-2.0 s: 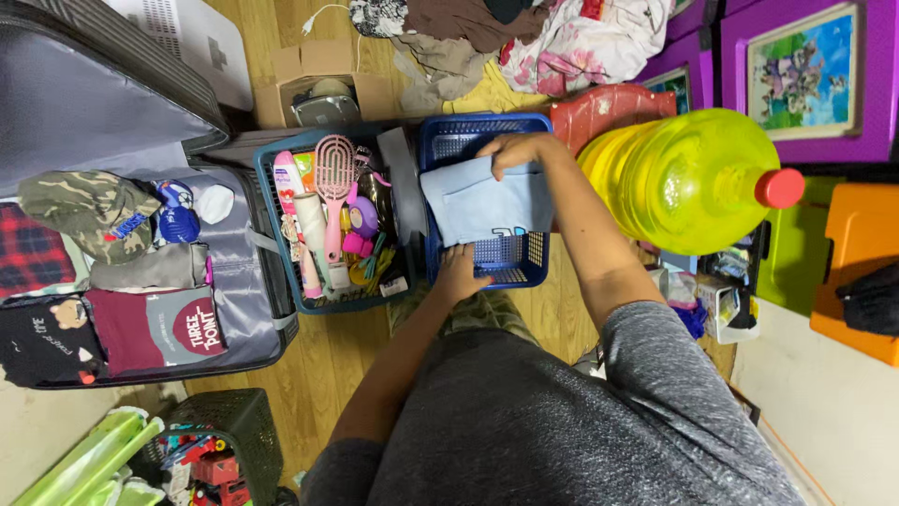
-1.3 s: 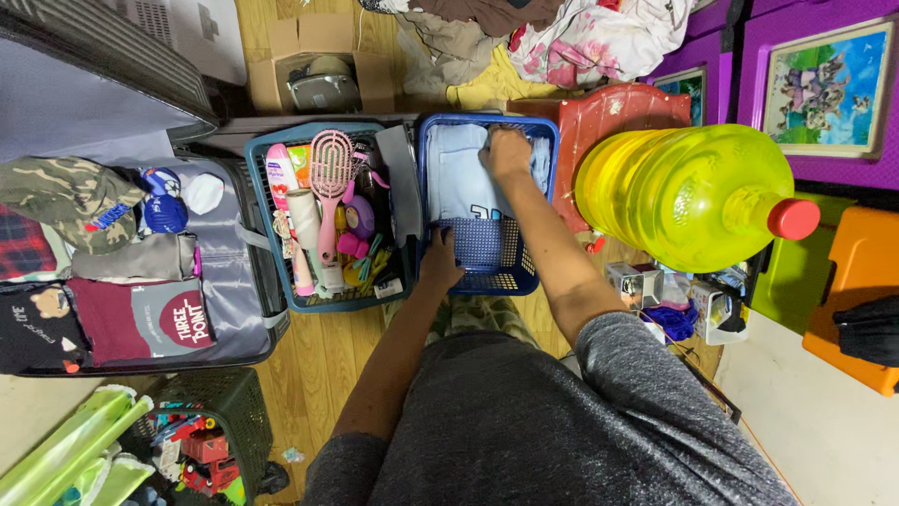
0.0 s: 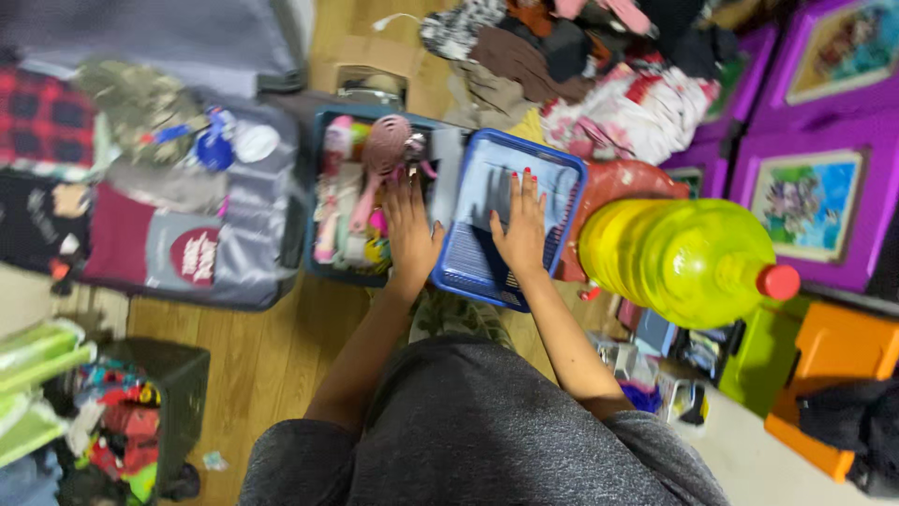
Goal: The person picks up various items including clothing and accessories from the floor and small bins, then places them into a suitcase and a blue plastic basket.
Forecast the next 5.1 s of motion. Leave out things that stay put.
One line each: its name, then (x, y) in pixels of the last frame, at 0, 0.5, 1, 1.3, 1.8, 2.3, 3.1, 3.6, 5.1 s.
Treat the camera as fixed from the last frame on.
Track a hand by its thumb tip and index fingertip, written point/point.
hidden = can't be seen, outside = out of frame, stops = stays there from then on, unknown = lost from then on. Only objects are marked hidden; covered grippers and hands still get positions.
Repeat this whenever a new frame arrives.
coral-red slim tube: (59, 270) (59, 270) (59, 270) (59, 270) (59, 270) (59, 270) (64, 266) (67, 263) (76, 256)
left hand: (440, 223)/(411, 176) (239, 293)/(166, 273) (143, 341)/(57, 333) (128, 336)/(40, 333) (61, 330)/outside outside outside outside (42, 257)/(34, 218)
right hand: (494, 214)/(517, 174) (322, 249)/(321, 206) (247, 287)/(240, 249) (238, 271)/(227, 233) (190, 247)/(173, 208) (124, 244)/(106, 204) (102, 278)/(104, 266) (97, 260)/(91, 256) (92, 293)/(93, 282)

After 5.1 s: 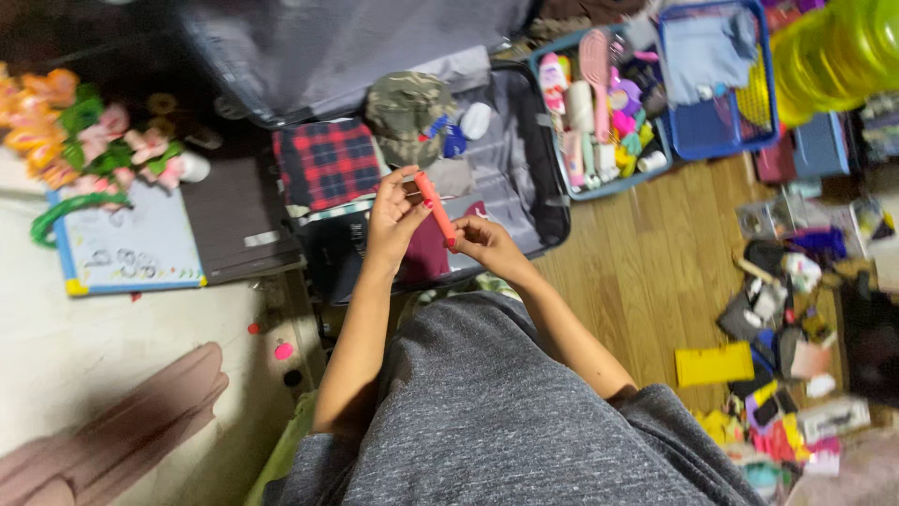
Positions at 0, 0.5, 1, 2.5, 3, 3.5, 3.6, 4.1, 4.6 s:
coral-red slim tube: (435, 208) (654, 137) (647, 125) (633, 129) stops
red and navy plaid garment: (327, 163) (327, 163) (327, 163) (327, 163) (327, 163) (339, 131) (335, 133) (340, 160) (438, 171)
left hand: (431, 204)/(416, 170) (542, 170)/(534, 136) (574, 146)/(567, 122) (386, 189)/(374, 178) (346, 209)/(337, 197) (343, 222)/(338, 212) (337, 211)/(343, 201) (315, 173)/(324, 158) (408, 173)/(418, 156)
right hand: (451, 242)/(445, 234) (642, 165)/(641, 157) (645, 151)/(654, 150) (481, 140)/(478, 136) (385, 142)/(387, 126) (363, 132)/(364, 129) (356, 134)/(357, 129) (376, 185)/(369, 185) (473, 181)/(466, 160)

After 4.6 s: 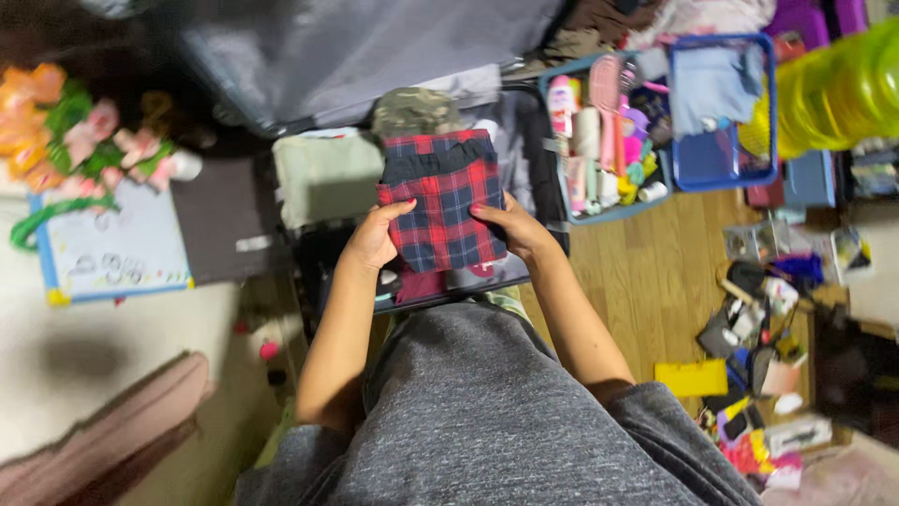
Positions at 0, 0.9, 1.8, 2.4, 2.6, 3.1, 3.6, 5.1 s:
red and navy plaid garment: (442, 200) (690, 213) (736, 182) (717, 184) (715, 187) (683, 200) (714, 182) (722, 167)
left hand: (411, 200)/(422, 182) (664, 239)/(666, 221) (733, 183)/(734, 145) (726, 186)/(750, 147) (718, 194)/(724, 159) (690, 198)/(693, 183) (724, 186)/(737, 152) (470, 272)/(435, 252)
right hand: (477, 209)/(469, 186) (751, 227)/(747, 206) (786, 202)/(799, 193) (766, 202)/(787, 182) (778, 186)/(806, 159) (749, 199)/(756, 168) (738, 185)/(742, 163) (525, 222)/(525, 194)

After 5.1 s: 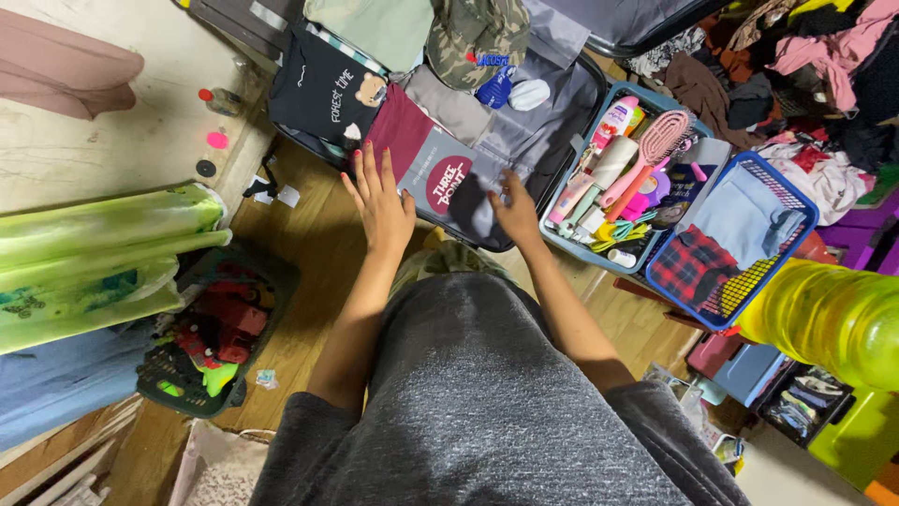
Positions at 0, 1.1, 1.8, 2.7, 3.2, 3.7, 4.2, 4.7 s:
maroon and grey 'Three Point' shirt: (421, 155) (412, 172) (393, 120) (443, 174) (640, 280) (692, 279) (716, 285) (733, 245)
left hand: (406, 194)/(383, 150) (378, 152)/(376, 100) (363, 78)/(399, 90) (433, 91)/(467, 129) (606, 206)/(615, 243) (656, 276)/(662, 254) (685, 262)/(698, 242) (700, 236)/(709, 204)
right hand: (489, 193)/(505, 167) (434, 181)/(441, 167) (365, 61)/(363, 28) (461, 202)/(454, 187) (638, 302)/(634, 281) (687, 299)/(683, 283) (777, 331)/(768, 311) (763, 281)/(798, 263)

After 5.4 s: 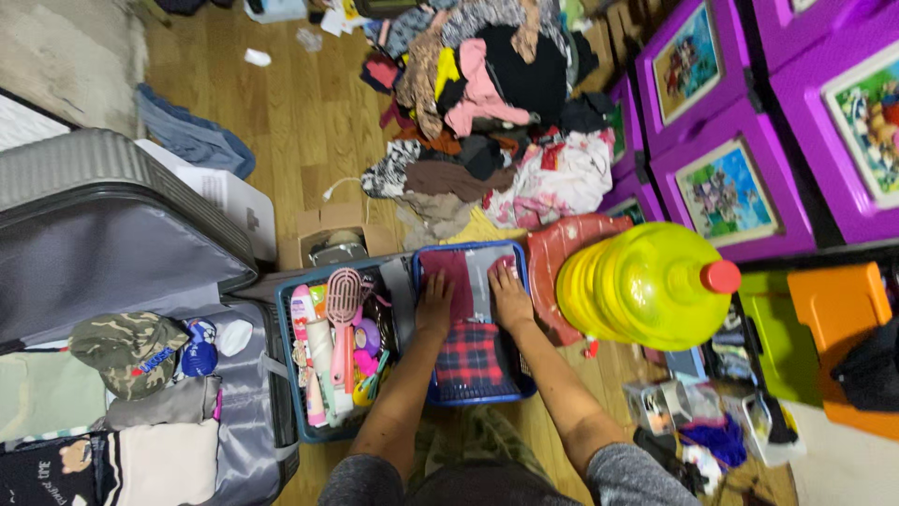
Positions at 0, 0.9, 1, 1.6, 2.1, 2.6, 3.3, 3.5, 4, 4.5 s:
maroon and grey 'Three Point' shirt: (469, 284) (505, 239) stops
pale green folded shirt: (49, 394) (49, 394) (49, 394) (49, 394) (49, 394) (49, 394) (95, 374) (87, 372) (82, 369) (41, 395)
left hand: (447, 302)/(454, 274) (345, 358)/(320, 334) (315, 383)/(287, 360) (207, 484)/(167, 469) (178, 497)/(135, 489) (149, 458)/(109, 443) (116, 408)/(87, 378) (111, 407)/(84, 376) (113, 407)/(86, 374) (47, 398)/outside
right hand: (496, 298)/(490, 267) (419, 320)/(415, 288) (389, 330)/(381, 299) (274, 415)/(251, 387) (234, 421)/(207, 395) (188, 420)/(169, 390) (128, 381)/(149, 348) (116, 373)/(147, 349) (98, 360)/(105, 353) (46, 391)/(24, 373)

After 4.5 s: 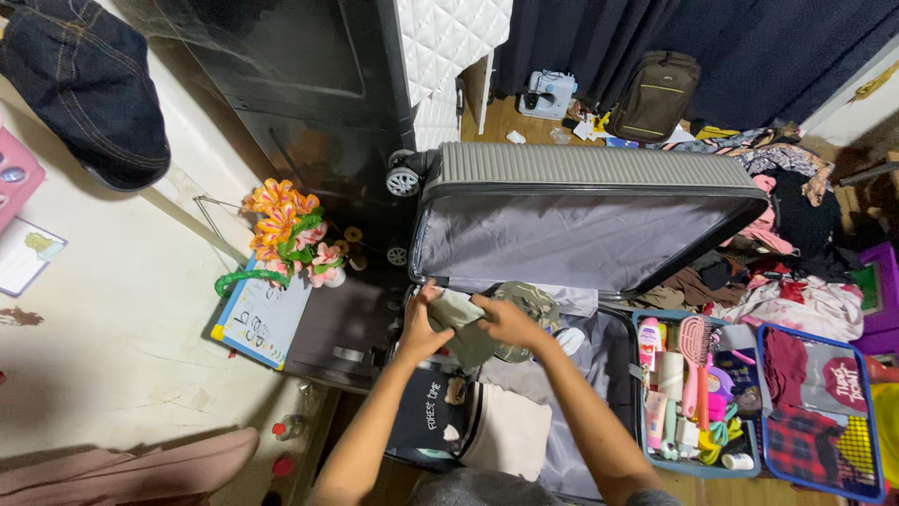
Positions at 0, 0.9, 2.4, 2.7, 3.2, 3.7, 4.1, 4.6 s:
pale green folded shirt: (462, 326) (562, 361) outside outside outside (890, 429) outside outside
left hand: (451, 329)/(430, 282) (503, 368)/(511, 337) (859, 485)/(858, 457) (877, 460)/(874, 435) (850, 436)/(841, 411) (845, 437)/(856, 419) (863, 441)/(867, 411) (785, 491)/(762, 458)
right hand: (481, 326)/(470, 302) (612, 356)/(608, 328) outside outside outside outside outside (840, 450)/(833, 413)

